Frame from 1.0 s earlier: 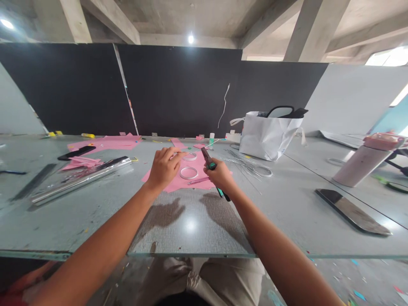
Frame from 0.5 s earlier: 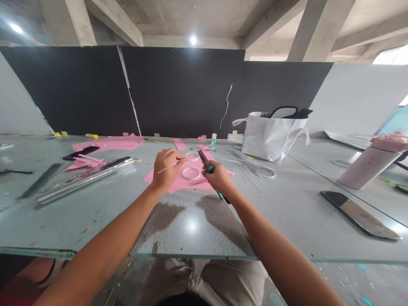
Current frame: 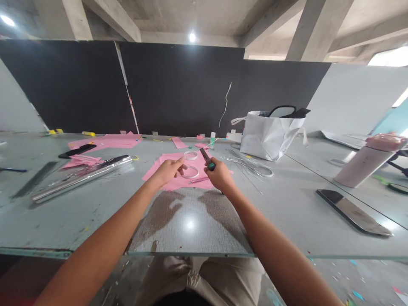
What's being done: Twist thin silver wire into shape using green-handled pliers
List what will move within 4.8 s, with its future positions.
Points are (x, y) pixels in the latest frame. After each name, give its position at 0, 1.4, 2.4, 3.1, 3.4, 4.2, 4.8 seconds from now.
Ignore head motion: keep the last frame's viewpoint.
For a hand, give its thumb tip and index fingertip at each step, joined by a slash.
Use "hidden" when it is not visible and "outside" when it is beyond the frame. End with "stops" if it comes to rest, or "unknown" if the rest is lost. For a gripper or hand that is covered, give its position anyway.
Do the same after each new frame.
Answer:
left hand: (185, 159)/(186, 171) (184, 157)/(182, 159) (186, 159)/(183, 163) (183, 161)/(185, 157) (183, 160)/(182, 163) (174, 156)/(181, 157) (180, 160)/(186, 157)

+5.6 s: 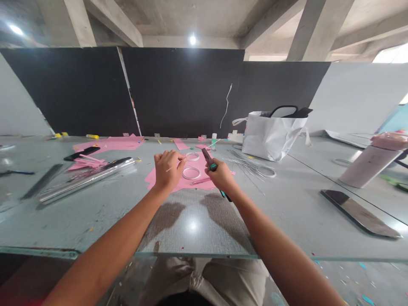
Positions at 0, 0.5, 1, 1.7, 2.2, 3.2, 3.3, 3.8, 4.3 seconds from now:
left hand: (185, 158)/(183, 162) (184, 159)/(181, 171) (183, 161)/(187, 159) (188, 156)/(185, 165) (172, 157)/(181, 156) (183, 159)/(183, 163) (184, 159)/(183, 165) (173, 151)/(175, 166) (181, 164)/(184, 161)

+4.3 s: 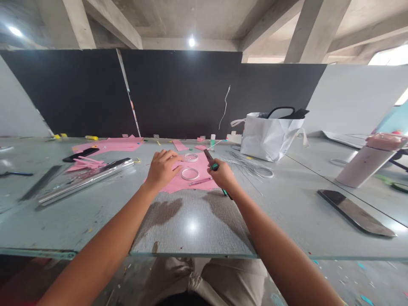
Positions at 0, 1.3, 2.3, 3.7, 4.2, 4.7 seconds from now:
green-handled pliers: (214, 167) (211, 167) (213, 166) (211, 168) (212, 169) (233, 190)
thin silver wire: (187, 158) (184, 164) (186, 157) (185, 159) (181, 155) (192, 178)
left hand: (180, 164)/(183, 162) (184, 163)/(180, 167) (176, 163)/(183, 158) (180, 159)/(181, 163) (177, 156)/(179, 156) (188, 179)/(187, 187)
right hand: (209, 170)/(208, 168) (207, 172)/(206, 169) (208, 170)/(207, 168) (205, 172)/(205, 169) (203, 171)/(204, 169) (223, 189)/(222, 183)

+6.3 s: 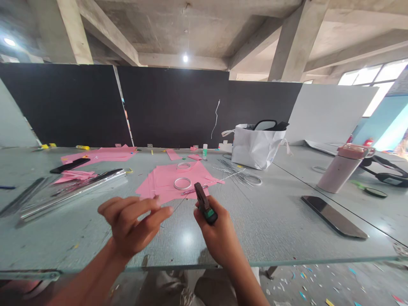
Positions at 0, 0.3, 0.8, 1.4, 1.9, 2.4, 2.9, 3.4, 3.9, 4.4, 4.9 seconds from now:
green-handled pliers: (207, 209) (198, 208) (193, 205) (204, 209) (200, 211) (204, 211) (204, 209) (203, 213) (206, 213) (202, 217) (207, 214)
thin silver wire: (185, 195) (180, 193) (177, 188) (184, 193) (183, 196) (185, 193) (183, 196) (183, 198) (183, 202) (183, 204) (184, 198)
left hand: (160, 199)/(167, 210) (167, 192)/(175, 195) (169, 188)/(174, 188) (181, 190)/(180, 207) (177, 195)/(179, 195) (187, 191)/(183, 204) (171, 198)/(175, 201) (179, 197)/(177, 201) (163, 205)/(167, 210) (178, 203)/(174, 203) (182, 196)/(183, 209)
right hand: (196, 211)/(195, 211) (190, 213)/(190, 214) (183, 209)/(183, 207) (198, 210)/(196, 206) (193, 215)/(190, 209) (197, 211)/(195, 207) (197, 211)/(195, 208) (195, 215)/(193, 211) (197, 215)/(195, 213) (192, 219)/(191, 219) (198, 216)/(195, 211)

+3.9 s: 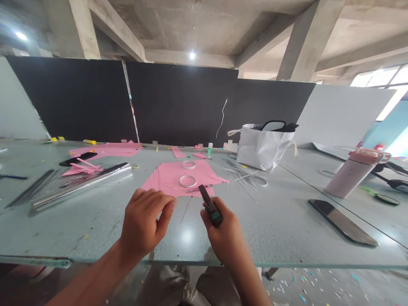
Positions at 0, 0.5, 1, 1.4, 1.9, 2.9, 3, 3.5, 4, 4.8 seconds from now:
green-handled pliers: (213, 210) (209, 213) (214, 211) (212, 212) (213, 211) (214, 212) (214, 212) (212, 214) (211, 212) (204, 210)
left hand: (172, 199)/(175, 205) (187, 199)/(183, 198) (191, 192)/(191, 205) (170, 200)/(181, 205) (186, 195)/(185, 199) (173, 208)/(179, 206) (154, 204)/(167, 206) (174, 203)/(178, 209) (182, 197)/(185, 203) (178, 197)/(180, 199)

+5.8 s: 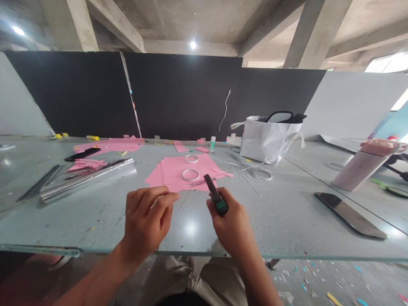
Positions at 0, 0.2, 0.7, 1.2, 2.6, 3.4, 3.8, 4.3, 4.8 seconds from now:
green-handled pliers: (217, 199) (216, 204) (217, 202) (222, 200) (221, 203) (217, 200) (214, 202) (214, 189) (213, 161)
thin silver wire: (192, 190) (192, 191) (191, 190) (192, 187) (195, 189) (194, 191) (192, 191) (189, 177) (192, 158)
left hand: (169, 199)/(177, 198) (180, 194)/(184, 192) (186, 188)/(187, 195) (162, 188)/(170, 183) (160, 192)/(178, 196) (183, 193)/(187, 200) (181, 193)/(185, 197) (183, 176)/(182, 183) (191, 158)/(189, 163)
right hand: (210, 203)/(208, 201) (208, 205)/(205, 202) (210, 203)/(207, 201) (211, 202)/(211, 201) (212, 202)/(210, 201) (210, 202)/(208, 199) (207, 203)/(206, 202) (207, 190)/(205, 187) (207, 162)/(206, 160)

